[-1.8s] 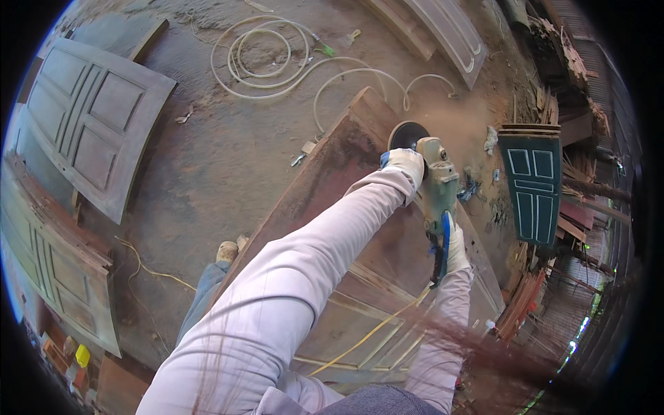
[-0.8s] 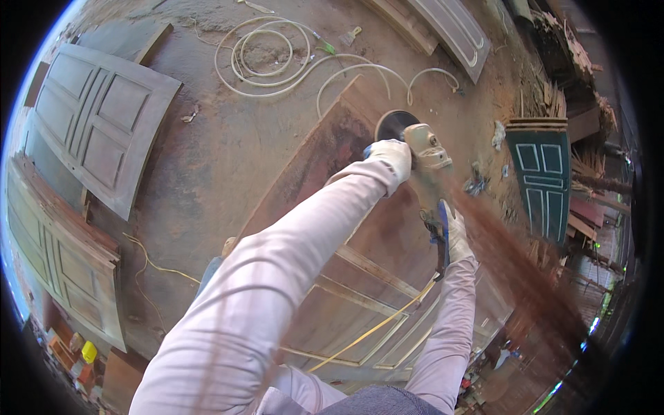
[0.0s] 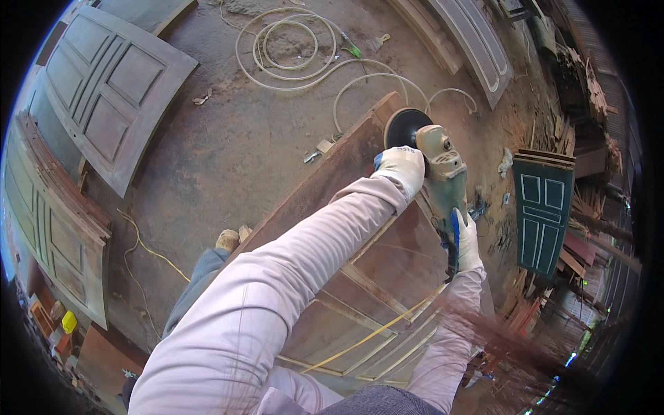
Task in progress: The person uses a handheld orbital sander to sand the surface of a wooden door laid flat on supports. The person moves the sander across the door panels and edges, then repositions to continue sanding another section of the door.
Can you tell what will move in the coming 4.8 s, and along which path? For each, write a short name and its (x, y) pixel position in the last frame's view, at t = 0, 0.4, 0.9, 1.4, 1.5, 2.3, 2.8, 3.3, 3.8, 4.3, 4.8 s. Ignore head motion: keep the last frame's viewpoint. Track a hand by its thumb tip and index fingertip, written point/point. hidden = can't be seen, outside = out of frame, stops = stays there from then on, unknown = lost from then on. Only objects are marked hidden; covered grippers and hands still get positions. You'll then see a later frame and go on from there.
green handheld disc sander: (443, 176) (455, 195) (431, 172) (449, 202) (450, 211) (449, 189) (444, 159) (461, 248) (459, 247) (455, 223) (472, 281)
left hand: (413, 175)/(411, 170) (427, 186)/(425, 178) (399, 167)/(394, 163) (423, 197)/(421, 194) (426, 201)/(425, 198) (421, 189)/(419, 184) (409, 147)/(403, 140) (446, 235)/(443, 231) (445, 232)/(443, 218) (438, 204)/(431, 195) (465, 271)/(463, 263)
right hand: (454, 209)/(450, 212) (459, 224)/(450, 228) (443, 204)/(437, 210) (454, 237)/(447, 239) (454, 242)/(444, 244) (455, 227)/(447, 230) (448, 190)/(439, 200) (458, 274)/(446, 275) (452, 271)/(440, 272) (458, 249)/(446, 249) (467, 302)/(456, 301)

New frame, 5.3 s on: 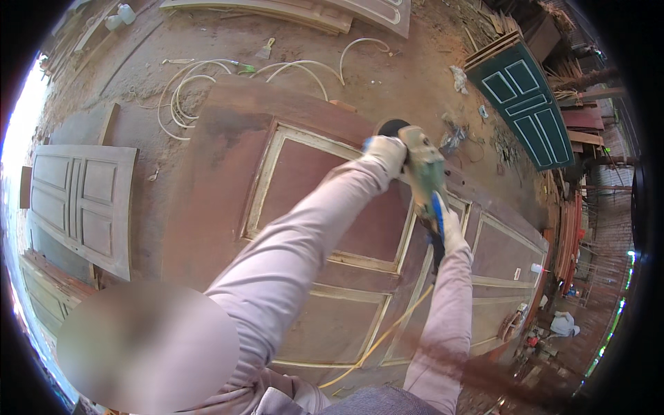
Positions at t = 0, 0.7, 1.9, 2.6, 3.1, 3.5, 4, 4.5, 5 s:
green handheld disc sander: (424, 169) (394, 146) (325, 113) (302, 106) (281, 118) (245, 244) (244, 307) (252, 245) (313, 290)
left hand: (394, 160)/(391, 153) (356, 141)/(355, 141) (289, 117)/(288, 116) (270, 119)/(273, 121) (248, 130)/(245, 128) (214, 260)/(215, 255) (227, 317)/(221, 315) (216, 258)/(217, 255) (278, 293)/(275, 288)
right hand: (434, 193)/(428, 206) (411, 173)/(408, 181) (350, 135)/(356, 149) (334, 126)/(344, 138) (302, 139)/(315, 153) (272, 276)/(294, 262) (273, 340)/(297, 314) (270, 285)/(298, 272) (330, 327)/(353, 313)

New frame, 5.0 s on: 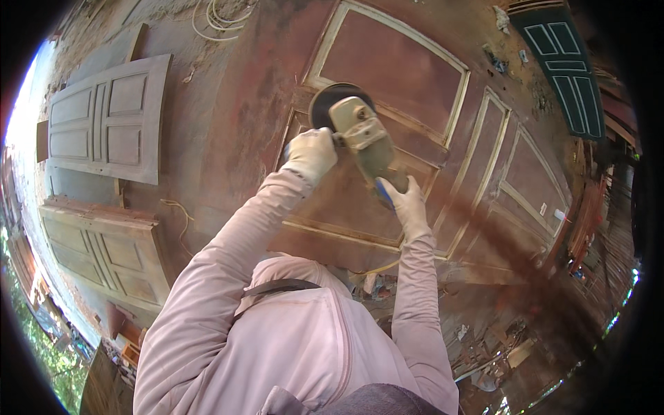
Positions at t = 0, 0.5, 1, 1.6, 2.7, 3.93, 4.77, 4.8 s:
green handheld disc sander: (365, 143) (438, 177) (412, 160) (340, 133) (392, 139) (364, 0) (358, 24) (361, 17)
left hand: (329, 145)/(324, 143) (416, 169)/(413, 168) (379, 147)/(377, 145) (301, 132)/(297, 130) (355, 131)/(354, 124) (327, 7)/(324, 9) (318, 45)/(315, 47) (321, 32)/(318, 35)
right hand: (381, 181)/(400, 177) (441, 213)/(437, 215) (412, 195)/(414, 197) (353, 171)/(374, 167) (399, 175)/(400, 177) (389, 15)/(395, 31) (382, 47)/(391, 57) (385, 37)/(393, 49)

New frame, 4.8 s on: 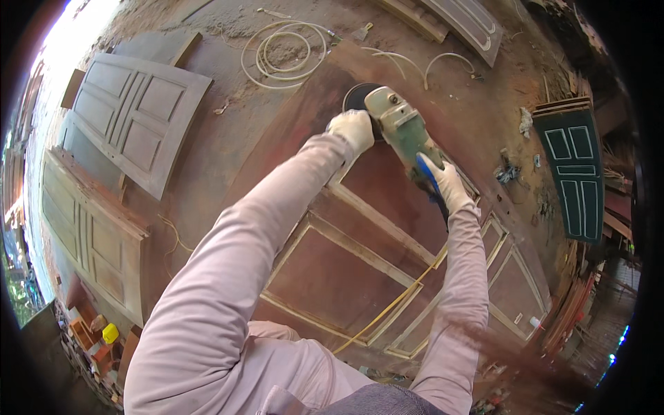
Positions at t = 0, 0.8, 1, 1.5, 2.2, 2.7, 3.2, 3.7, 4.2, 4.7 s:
green handheld disc sander: (402, 128) (292, 189) (342, 143) (345, 142) (306, 254) (293, 234) (282, 258) (266, 218) (337, 162) (355, 129)
left hand: (361, 132)/(357, 132) (274, 209)/(268, 210) (315, 166)/(311, 164) (307, 150)/(305, 147) (283, 263)/(279, 264) (265, 244)/(261, 241) (262, 269)/(260, 267) (242, 232)/(239, 231) (301, 167)/(300, 166) (323, 123)/(324, 119)
right hand: (416, 158)/(419, 166) (327, 214)/(356, 193) (376, 172)/(390, 167) (363, 173)/(376, 183) (331, 287)/(354, 270) (313, 272)/(340, 255) (307, 291)/(335, 269) (290, 256)/(321, 236) (354, 194)/(365, 198) (364, 159)/(368, 180)

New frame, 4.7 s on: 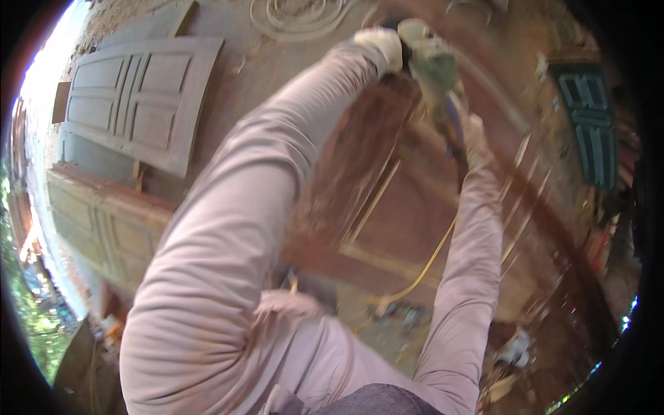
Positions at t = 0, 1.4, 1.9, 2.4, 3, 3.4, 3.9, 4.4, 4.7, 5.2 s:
green handheld disc sander: (432, 67) (328, 262) (368, 287) (333, 275) (322, 274) (401, 305) (436, 314) (343, 278) (378, 296) (421, 313)
left hand: (394, 62)/(391, 58) (296, 258)/(295, 249) (337, 272)/(337, 268) (303, 271)/(305, 266) (293, 272)/(290, 265) (381, 301)/(379, 296) (423, 307)/(422, 302) (314, 273)/(310, 266) (352, 294)/(351, 288) (405, 302)/(404, 297)
right hand: (451, 96)/(448, 118) (336, 297)/(352, 286) (361, 313)/(366, 306) (335, 309)/(351, 302) (325, 311)/(344, 304) (394, 333)/(403, 325) (425, 336)/(425, 329) (350, 315)/(372, 300) (376, 327)/(392, 316) (411, 335)/(414, 327)

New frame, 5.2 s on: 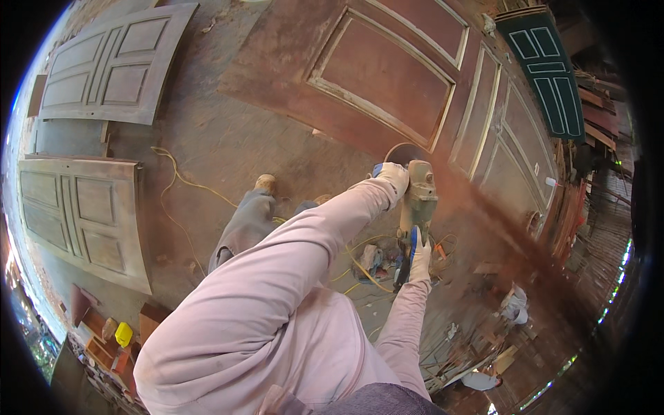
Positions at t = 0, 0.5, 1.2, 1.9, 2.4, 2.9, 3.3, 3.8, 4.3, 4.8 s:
green handheld disc sander: (418, 197) (318, 126) (431, 206) (454, 214) (336, 131) (395, 176) (461, 225) (481, 227) (479, 225) (428, 190)
left hand: (396, 183)/(393, 180) (287, 128)/(281, 127) (413, 199)/(411, 197) (438, 200)/(435, 198) (302, 131)/(294, 128) (369, 175)/(361, 173) (453, 223)/(443, 219) (470, 219)/(466, 216) (469, 218)/(466, 215) (406, 192)/(400, 188)
right hand: (415, 228)/(414, 226) (335, 165)/(360, 164) (431, 237)/(434, 236) (441, 244)/(447, 238) (352, 168)/(373, 165) (407, 212)/(416, 210) (460, 251)/(459, 249) (477, 250)/(473, 248) (476, 247)/(470, 247) (441, 223)/(445, 218)

